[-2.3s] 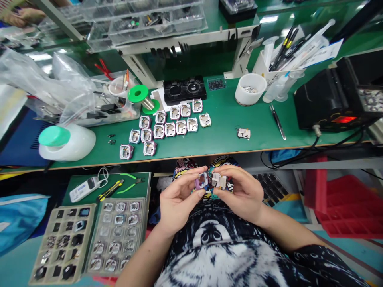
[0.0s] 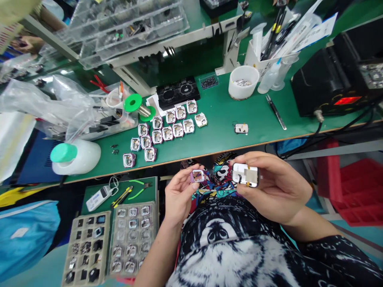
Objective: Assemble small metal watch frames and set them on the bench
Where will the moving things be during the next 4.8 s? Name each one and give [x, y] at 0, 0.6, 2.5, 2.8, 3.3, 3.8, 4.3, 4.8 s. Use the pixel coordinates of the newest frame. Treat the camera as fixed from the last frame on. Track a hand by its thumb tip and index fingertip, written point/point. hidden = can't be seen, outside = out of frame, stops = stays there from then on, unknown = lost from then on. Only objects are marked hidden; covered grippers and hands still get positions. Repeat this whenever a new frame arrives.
purple metal watch frame: [150, 154] [150, 154] [150, 154] [150, 154] [150, 154] [199, 180] stops
small silver watch module: [245, 175] [263, 167] hidden [211, 137] stops
left hand: [198, 183]/[192, 170] [198, 183]/[192, 169] [112, 218]/[110, 216] [142, 176]/[133, 172] [154, 153]/[147, 148] [201, 188]/[195, 172] [204, 189]/[200, 175] [203, 190]/[196, 173]
right hand: [234, 185]/[249, 165] [247, 177]/[268, 156] unknown

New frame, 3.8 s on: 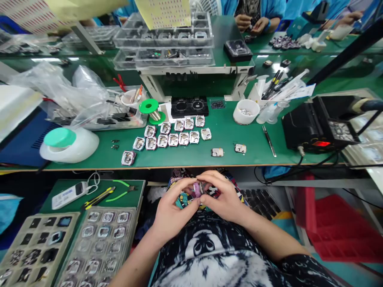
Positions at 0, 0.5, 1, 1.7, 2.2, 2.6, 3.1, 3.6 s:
small silver watch module: hidden [204, 189] [205, 188] [207, 192] [208, 194] [210, 194] [214, 189] [220, 190]
right hand: [198, 198]/[197, 178] [203, 197]/[201, 182] [204, 198]/[203, 182] [203, 202]/[205, 187] [204, 200]/[207, 188] [206, 201]/[209, 187] [209, 198]/[214, 182] [214, 199]/[220, 182]

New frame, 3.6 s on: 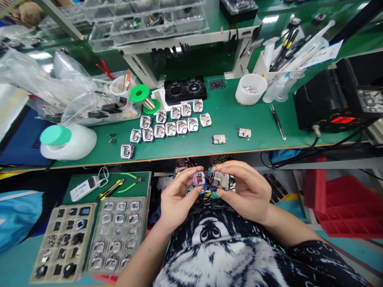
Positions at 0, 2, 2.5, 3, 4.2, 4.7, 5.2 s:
purple metal watch frame: [199, 179] [176, 179] [93, 229] hidden hidden hidden hidden
purple metal watch frame: [127, 151] [127, 151] [127, 151] [127, 151] [123, 153] [193, 182] [197, 184]
small silver watch module: [221, 180] hidden hidden [225, 157] [233, 122] stops
left hand: [202, 189]/[197, 171] [175, 187]/[169, 174] [102, 222]/[98, 221] [98, 225]/[97, 222] [132, 155]/[121, 146] [197, 192]/[193, 176] [200, 193]/[196, 176]

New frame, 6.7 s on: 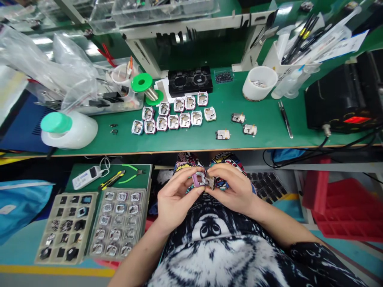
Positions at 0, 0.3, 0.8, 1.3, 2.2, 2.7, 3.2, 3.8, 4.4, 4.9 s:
purple metal watch frame: [199, 179] [198, 178] [198, 179] [198, 178] [202, 182] [192, 176] [201, 179] [207, 180] [207, 175] [210, 180]
small silver watch module: [209, 182] [211, 183] [214, 181] [222, 177] [229, 164] [251, 149] [271, 134] [267, 134] stops
left hand: [202, 190]/[198, 172] [202, 189]/[197, 172] [202, 189]/[197, 172] [200, 188]/[196, 170] [199, 190]/[198, 172] [187, 180]/[187, 166] [195, 181]/[197, 167] [201, 184]/[202, 169] [205, 182]/[202, 169] [206, 181]/[207, 169]
right hand: [206, 188]/[208, 177] [207, 186]/[209, 178] [209, 188]/[214, 175] [215, 185]/[222, 171] [222, 172]/[229, 155] [244, 154]/[254, 141] [266, 137]/[276, 130] [207, 186]/[206, 180] [207, 181]/[208, 185] [212, 173]/[212, 179]

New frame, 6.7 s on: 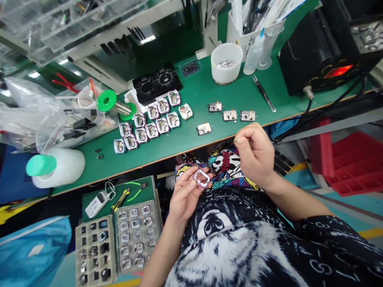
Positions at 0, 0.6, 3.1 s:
left hand: [196, 180]/[198, 169] [195, 177]/[196, 166] [206, 165]/[207, 167]
right hand: [238, 136]/[236, 144] [265, 132]/[258, 140] [202, 168]/[209, 168]

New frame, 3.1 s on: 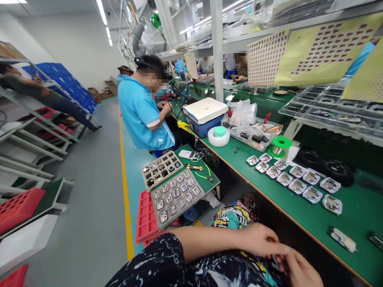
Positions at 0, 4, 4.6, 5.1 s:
silver metal watch frame: [332, 205] [332, 205] [342, 223] [356, 246]
left hand: [292, 256]/[280, 254] outside [349, 216]/[341, 207] [356, 257]/[369, 246]
right hand: [282, 250]/[281, 257] [271, 241]/[265, 242] [277, 246]/[268, 245] [285, 251]/[276, 250]

